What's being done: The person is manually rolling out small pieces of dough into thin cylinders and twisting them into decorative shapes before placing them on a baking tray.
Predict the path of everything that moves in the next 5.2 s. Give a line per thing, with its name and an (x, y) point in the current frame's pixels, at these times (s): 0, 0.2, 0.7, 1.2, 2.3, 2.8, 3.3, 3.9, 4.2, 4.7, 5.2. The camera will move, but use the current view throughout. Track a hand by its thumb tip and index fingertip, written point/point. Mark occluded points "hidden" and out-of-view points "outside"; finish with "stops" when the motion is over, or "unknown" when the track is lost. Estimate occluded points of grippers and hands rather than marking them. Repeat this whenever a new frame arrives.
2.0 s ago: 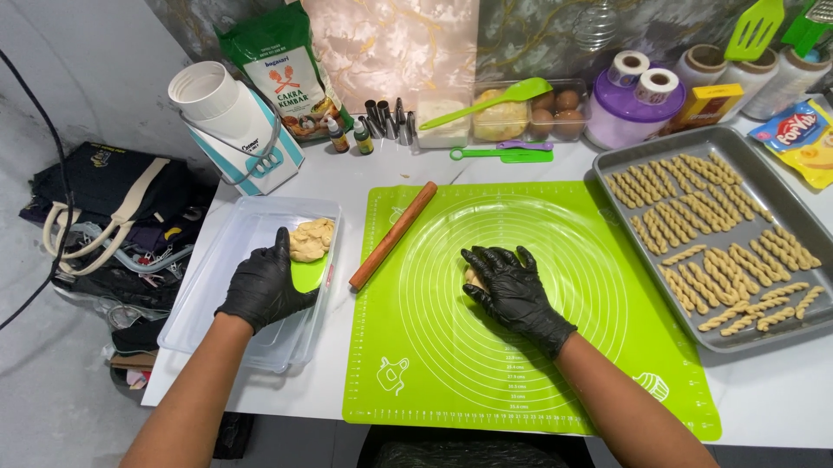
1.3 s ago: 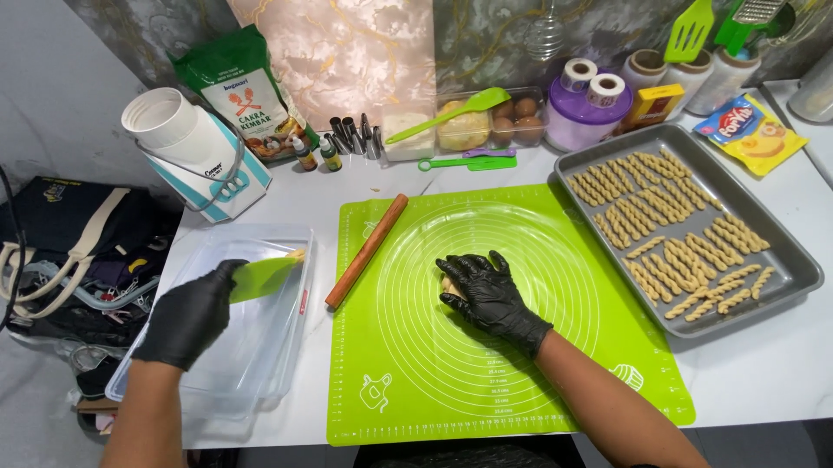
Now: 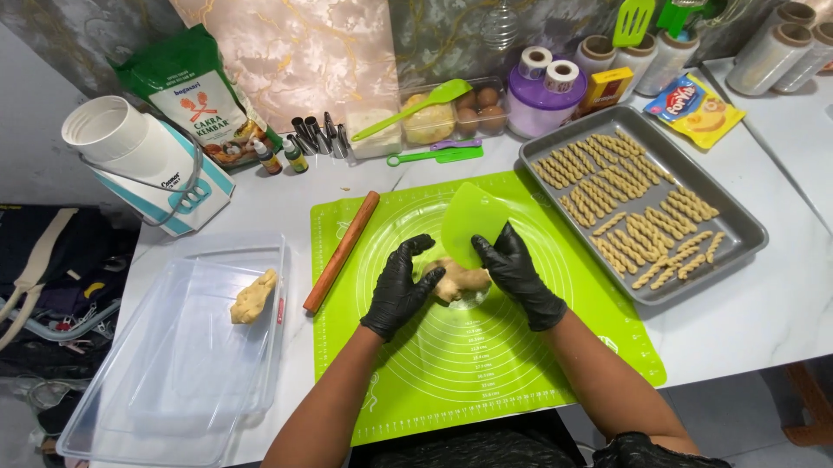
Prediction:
green plastic dough scraper: (472, 222) (472, 250) (441, 249) (435, 247) (446, 256) (437, 261) (446, 267) (438, 282) (450, 283) (280, 270) (250, 297)
larger piece of pale dough: (457, 279) (444, 277) (433, 279) (431, 277) (433, 281) (422, 275) (431, 282) (457, 269) stops
small chunk of pale dough: hidden hidden hidden hidden hidden hidden hidden (420, 279) (265, 287) (215, 320) (215, 320)
left hand: (443, 268)/(427, 240) (449, 305)/(439, 258) (447, 306)/(431, 262) (447, 303)/(433, 264) (437, 308)/(422, 279) (416, 270)/(412, 284) (438, 306)/(420, 279) (429, 297)/(419, 261) (299, 305)/(265, 274) (190, 333)/(168, 321) (194, 335)/(187, 309)
right hand: (466, 233)/(471, 215) (474, 253)/(484, 207) (448, 268)/(440, 218) (439, 272)/(436, 227) (453, 276)/(446, 231) (426, 245)/(437, 239) (459, 287)/(447, 243) (438, 287)/(436, 243) (453, 280)/(450, 226) (272, 282)/(286, 219) (332, 277)/(315, 255)

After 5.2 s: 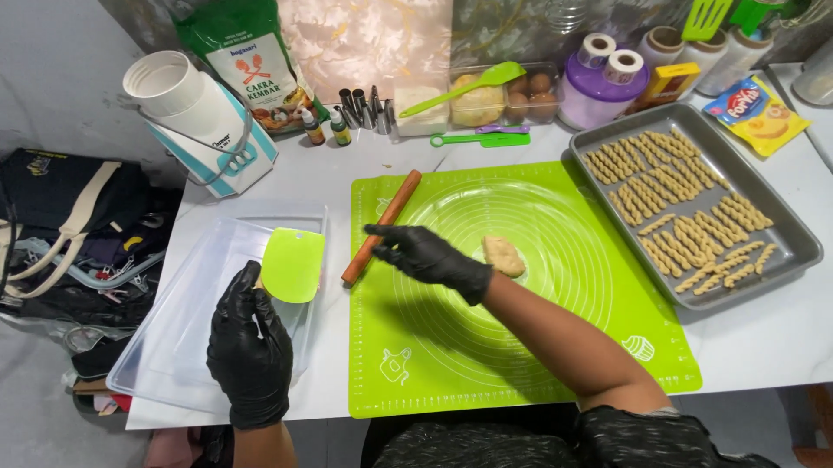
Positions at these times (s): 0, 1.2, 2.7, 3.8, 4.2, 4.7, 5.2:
larger piece of pale dough: (504, 256) (482, 235) (477, 241) (484, 242) (478, 245) (470, 239) (475, 245)
left hand: (256, 294)/(251, 268) (474, 223)/(474, 234) (463, 222)/(461, 236) (471, 222)/(468, 235) (485, 234)/(478, 235) (458, 217)/(455, 233) (470, 219)/(464, 229)
right hand: (378, 252)/(363, 229) (492, 215)/(484, 217) (463, 254)/(466, 240) (495, 213)/(492, 198) (475, 245)/(486, 207) (467, 245)/(476, 242) (484, 235)/(486, 229)

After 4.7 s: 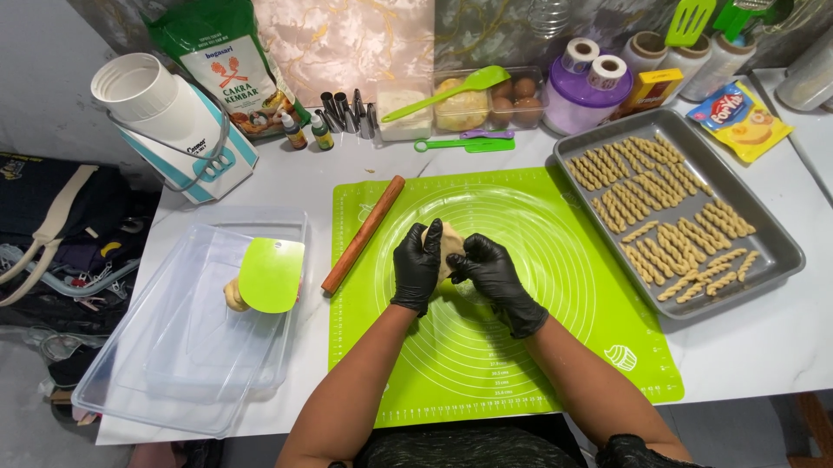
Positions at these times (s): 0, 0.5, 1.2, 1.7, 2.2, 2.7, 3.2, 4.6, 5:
wooden rolling pin: (363, 234) (363, 234) (363, 234) (362, 234) (453, 273) (456, 268) (460, 284) (456, 265) (453, 244)
larger piece of pale dough: (450, 250) (454, 256) (468, 270) (465, 277) stops
left hand: (438, 227)/(435, 243) (450, 229)/(445, 238) (462, 251)/(455, 241) (377, 237)/(354, 204) (457, 284)/(467, 264) (445, 240)/(438, 220) (446, 270)/(436, 238) (427, 243)/(419, 215) (423, 212)/(412, 186)
right hand: (448, 255)/(457, 252) (464, 245)/(467, 239) (483, 261)/(488, 261) (499, 240)/(506, 234) (480, 239)/(479, 222) (477, 241)/(466, 222) (481, 264)/(471, 232) (484, 240)/(473, 213) (468, 209)/(463, 180)

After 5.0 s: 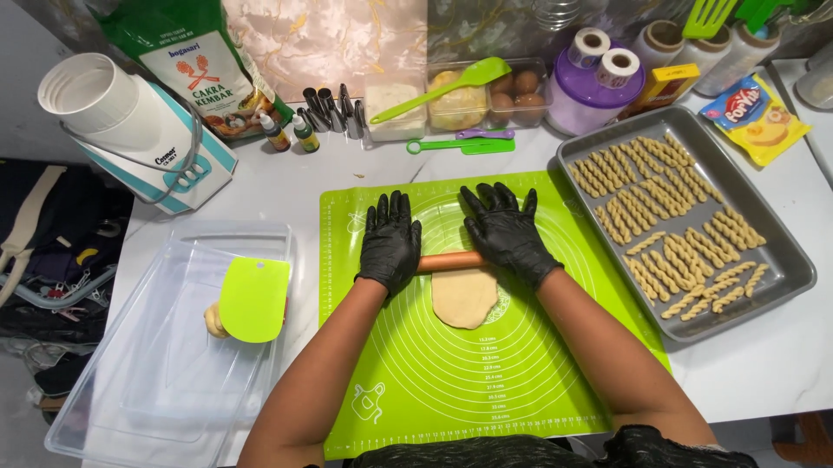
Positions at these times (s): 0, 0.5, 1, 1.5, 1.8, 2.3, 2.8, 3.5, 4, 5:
wooden rolling pin: (450, 261) (449, 258) (457, 281) (456, 289) (457, 301) (459, 330) (465, 359) (459, 307) (453, 275) (450, 236)
left hand: (418, 225)/(406, 196) (415, 216)/(402, 191) (423, 253)/(415, 220) (433, 252)/(421, 219) (439, 274)/(426, 239) (446, 324)/(436, 286) (443, 367)/(444, 325) (444, 303)/(433, 264) (436, 253)/(430, 220) (414, 177)/(397, 157)
right hand: (467, 223)/(461, 191) (464, 210)/(469, 187) (479, 232)/(481, 198) (462, 239)/(462, 205) (464, 263)/(462, 227) (474, 307)/(479, 266) (481, 355)/(488, 308) (475, 292)/(474, 258) (466, 249)/(459, 216) (451, 180)/(451, 174)

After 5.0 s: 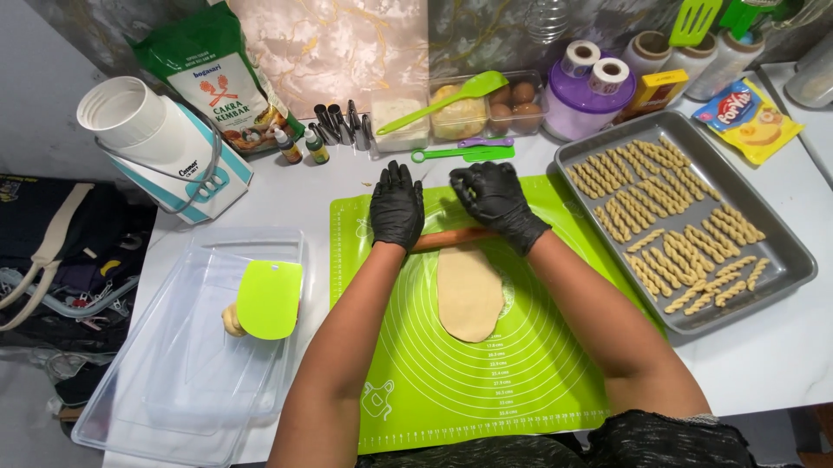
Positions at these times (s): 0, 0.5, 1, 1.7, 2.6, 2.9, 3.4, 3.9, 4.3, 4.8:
wooden rolling pin: (454, 237) (448, 232) (459, 271) (463, 292) (467, 336) (466, 348) (476, 356) (466, 299) (459, 270) (456, 256)
left hand: (419, 183)/(403, 166) (416, 190)/(403, 170) (430, 227)/(417, 199) (442, 262)/(430, 229) (456, 338)/(444, 299) (453, 360)/(449, 318) (421, 369)/(453, 341) (453, 298)/(442, 260) (444, 240)/(431, 213) (436, 213)/(423, 186)
right hand: (454, 184)/(454, 178) (469, 238)/(462, 226) (473, 242)/(472, 224) (463, 249)/(464, 216) (479, 318)/(479, 276) (481, 337)/(483, 293) (492, 360)/(490, 323) (477, 293)/(474, 259) (464, 246)/(461, 210) (460, 213)/(457, 191)

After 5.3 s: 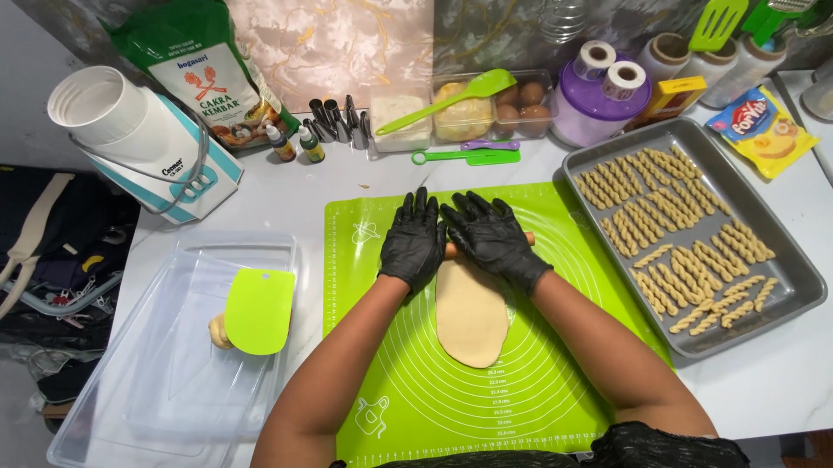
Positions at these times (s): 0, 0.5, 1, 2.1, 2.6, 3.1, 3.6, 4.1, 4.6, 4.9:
wooden rolling pin: (454, 248) (456, 237) (458, 284) (466, 322) (466, 353) (478, 385) (470, 326) (472, 293) (475, 268) (475, 254)
left hand: (444, 227)/(434, 201) (434, 198)/(425, 174) (441, 252)/(431, 223) (451, 304)/(446, 269) (457, 356)/(451, 317) (420, 404)/(458, 370) (432, 340)/(451, 299) (458, 273)/(459, 236) (462, 234)/(459, 206) (457, 211)/(454, 190)
right hand: (450, 234)/(443, 211) (470, 248)/(465, 232) (475, 295)/(467, 265) (470, 299)/(479, 257) (482, 345)/(488, 300) (506, 388)/(495, 359) (494, 331)/(488, 300) (492, 276)/(491, 243) (494, 233)/(495, 202) (491, 211)/(498, 182)

